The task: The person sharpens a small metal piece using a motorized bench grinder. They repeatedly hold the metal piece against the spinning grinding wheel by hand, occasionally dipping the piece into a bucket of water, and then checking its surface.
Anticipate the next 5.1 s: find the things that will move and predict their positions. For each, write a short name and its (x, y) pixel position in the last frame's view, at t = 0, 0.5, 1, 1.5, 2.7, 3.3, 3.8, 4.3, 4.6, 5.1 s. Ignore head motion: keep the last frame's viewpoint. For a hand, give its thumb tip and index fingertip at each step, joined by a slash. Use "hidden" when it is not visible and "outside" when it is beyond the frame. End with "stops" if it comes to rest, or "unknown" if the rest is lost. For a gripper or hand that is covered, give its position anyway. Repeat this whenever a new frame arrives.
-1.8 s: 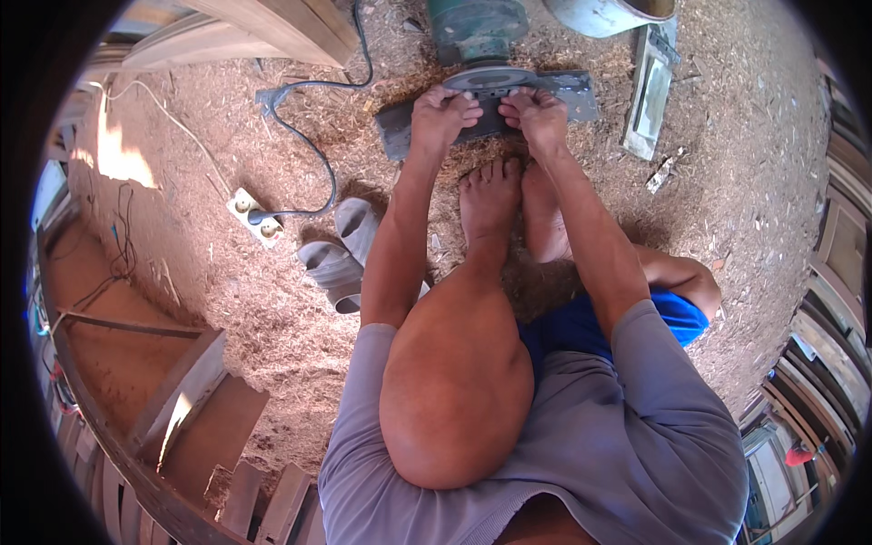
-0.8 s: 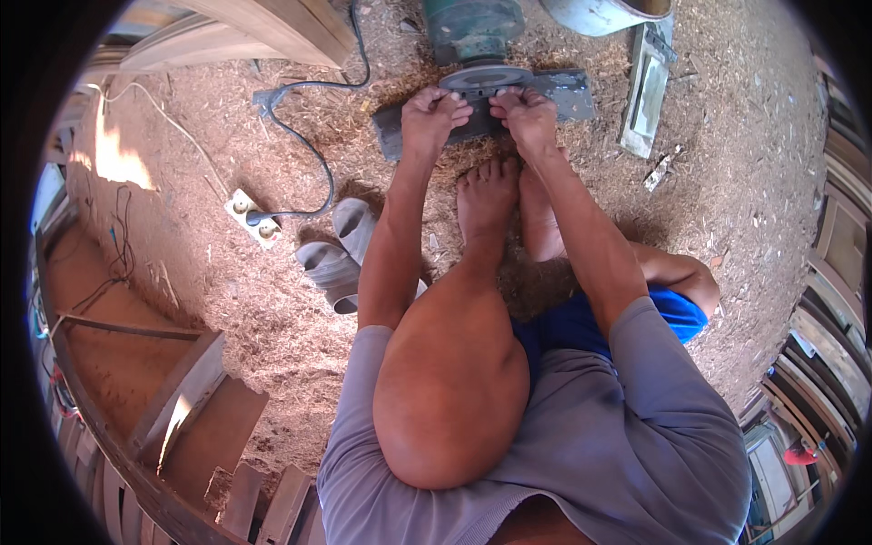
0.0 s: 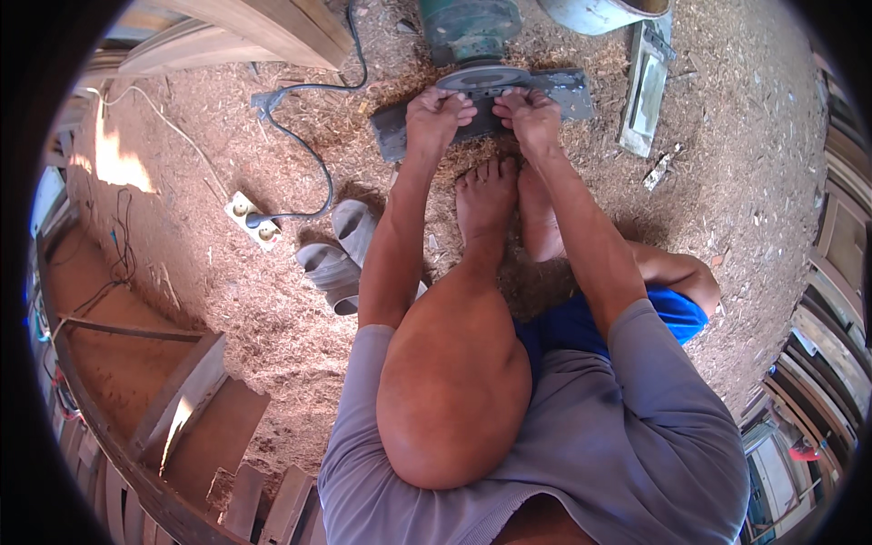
small slotted metal blade: (484, 93) (477, 94) (478, 92) (482, 93) (472, 94) (466, 94) (458, 96) (459, 99) (459, 132) (521, 145)
left hand: (462, 94)/(462, 95) (452, 95)/(453, 97) (454, 95)/(454, 96) (460, 95)/(460, 96) (448, 97)/(449, 97) (443, 97)/(443, 98) (435, 100)/(435, 100) (430, 106)/(430, 106) (423, 121)/(428, 114) (507, 124)/(510, 105)
right hand: (507, 93)/(504, 95) (499, 95)/(499, 96) (499, 92)/(497, 94) (507, 92)/(505, 94) (494, 92)/(494, 94) (489, 93)/(487, 94) (480, 93)/(478, 97) (478, 100)/(476, 101) (496, 136)/(484, 133) (534, 163)/(528, 159)

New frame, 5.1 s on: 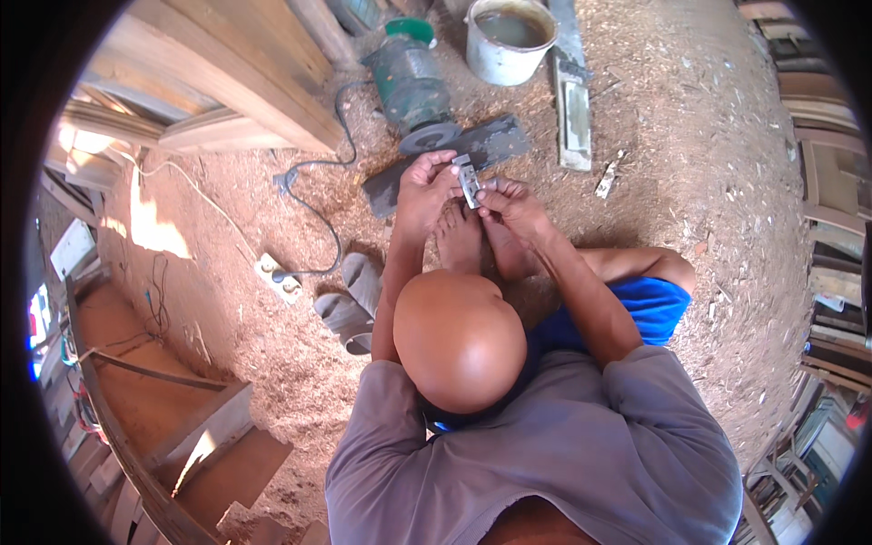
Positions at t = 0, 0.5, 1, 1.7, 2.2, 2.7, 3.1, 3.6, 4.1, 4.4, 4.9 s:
small slotted metal blade: (469, 183) (522, 143) (502, 166) (509, 170) (508, 170) (498, 171) (491, 190) (481, 196) (480, 200) (483, 201) (490, 198)
left hand: (455, 169)/(455, 155) (519, 185)/(516, 134) (514, 198)/(507, 142) (518, 182)/(517, 169) (515, 181)/(514, 169) (510, 188)/(505, 155) (469, 194)/(510, 172) (480, 209)/(503, 193) (467, 194)/(494, 193) (465, 191)/(495, 190) (484, 190)/(490, 166)
right hand: (481, 193)/(477, 192) (528, 162)/(525, 159) (515, 182)/(510, 181) (525, 174)/(515, 167) (523, 173)/(513, 168) (514, 182)/(503, 180) (507, 202)/(499, 198) (499, 205)/(492, 200) (499, 207)/(493, 212) (501, 208)/(491, 210) (507, 214)/(501, 216)

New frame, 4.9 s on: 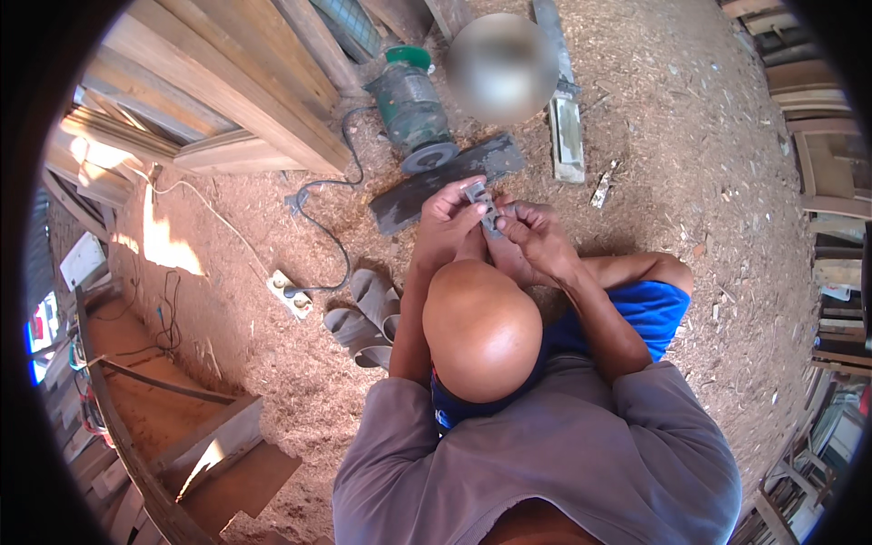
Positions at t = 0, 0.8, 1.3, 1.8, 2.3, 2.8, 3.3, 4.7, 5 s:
small slotted metal blade: (484, 208) (480, 207) (462, 194) (451, 176) stops
left hand: (478, 201)/(482, 179) (453, 203)/(456, 194) (446, 202)/(447, 204) (436, 186)/(435, 187) (434, 183)/(434, 183) stops
right hand: (500, 223)/(495, 225) (505, 205)/(494, 210) (480, 192)/(480, 193) (464, 177)/(469, 174) stops

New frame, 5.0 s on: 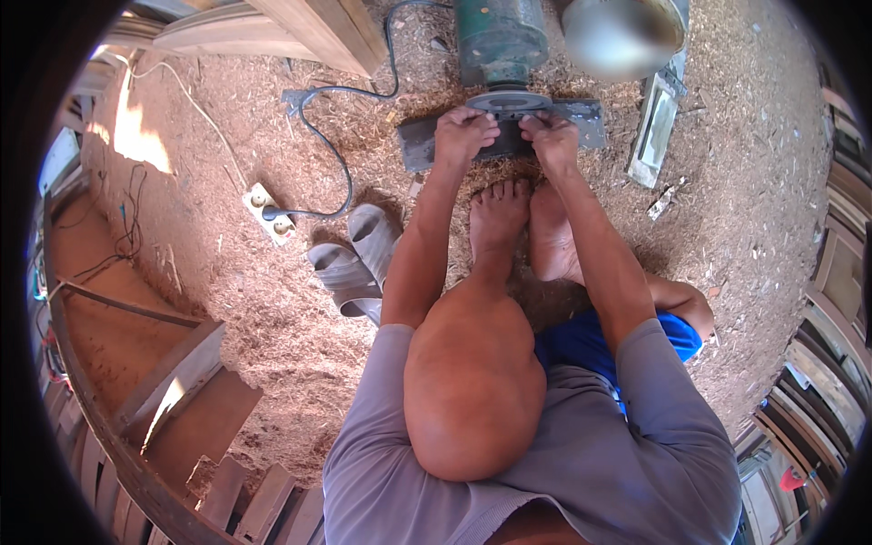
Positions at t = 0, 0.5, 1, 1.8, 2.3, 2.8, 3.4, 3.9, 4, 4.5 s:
small slotted metal blade: (508, 116) (507, 116) (503, 117) (506, 117) (502, 117) (497, 118) (488, 158) (493, 163) stops
left hand: (489, 115)/(487, 115) (488, 116)/(486, 115) (482, 116)/(481, 115) (487, 116)/(485, 115) (482, 115)/(482, 116) (477, 117)/(476, 117) (467, 144)/(469, 132) (489, 168)/(487, 142) (495, 180)/(492, 146) (511, 206)/(502, 139)
right hand: (524, 117)/(528, 116) (524, 117)/(529, 117) (519, 119)/(523, 119) (523, 119)/(526, 119) (518, 118)/(524, 117) (513, 121)/(523, 120) (512, 171)/(505, 159) (510, 179)/(507, 173) (514, 180)/(510, 171) (515, 183)/(504, 177)

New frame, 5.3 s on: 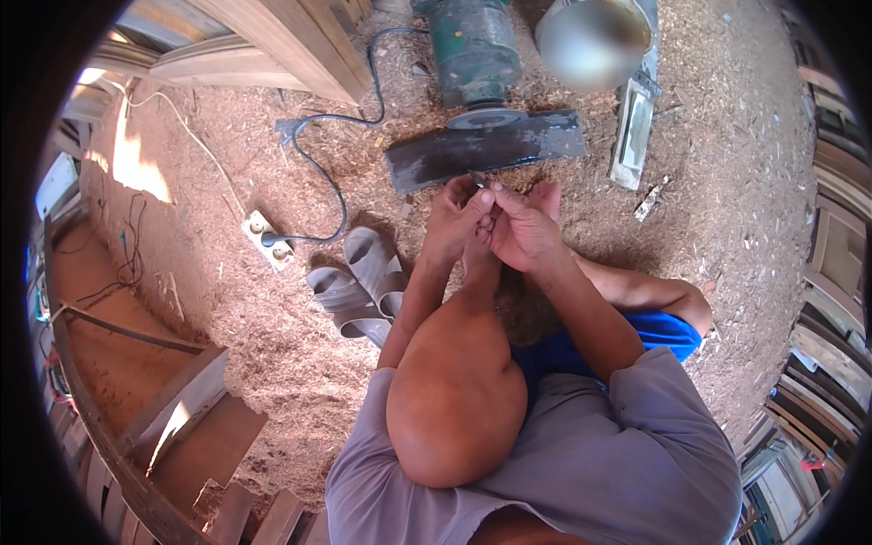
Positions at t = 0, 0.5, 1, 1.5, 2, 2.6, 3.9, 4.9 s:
small slotted metal blade: (481, 183) (483, 184) (470, 212) (459, 220) (463, 219) (457, 212) (476, 188) (596, 193)
left hand: (489, 191)/(485, 181) (491, 198)/(484, 177) (432, 211)/(474, 180) (438, 214)/(464, 195) (435, 208)/(464, 192) (445, 210)/(475, 177) (476, 212)/(473, 178) (598, 211)/(595, 188)
right hand: (499, 185)/(487, 184) (500, 189)/(488, 189) (489, 216)/(480, 210) (479, 223)/(470, 215) (481, 224)/(470, 216) (476, 220)/(464, 215) (485, 204)/(481, 200) (611, 209)/(603, 211)

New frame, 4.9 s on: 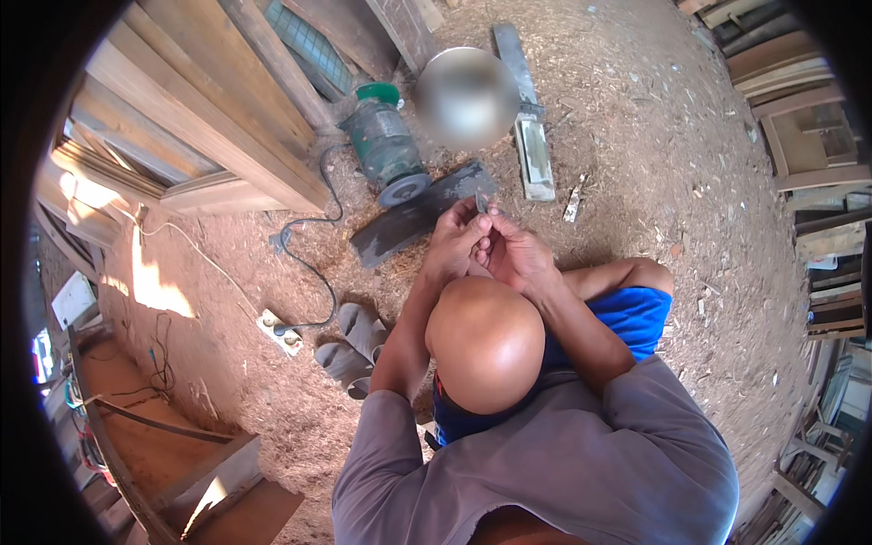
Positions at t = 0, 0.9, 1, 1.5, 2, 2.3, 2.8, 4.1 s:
small slotted metal blade: (481, 204) (474, 211) (472, 212) (471, 212) (463, 221) (451, 220) (431, 217) (423, 205)
left hand: (488, 216)/(487, 204) (482, 220)/(478, 209) (481, 220)/(476, 209) (478, 218)/(476, 209) (463, 221)/(457, 215) (436, 230)/(436, 230) (417, 228)/(415, 229) (408, 211)/(409, 213)
right hand: (495, 209)/(490, 213) (487, 217)/(481, 220) (486, 218)/(479, 221) (484, 216)/(477, 220) (475, 220)/(471, 222) (469, 217)/(464, 218) (443, 215)/(449, 215) (435, 201)/(439, 199)

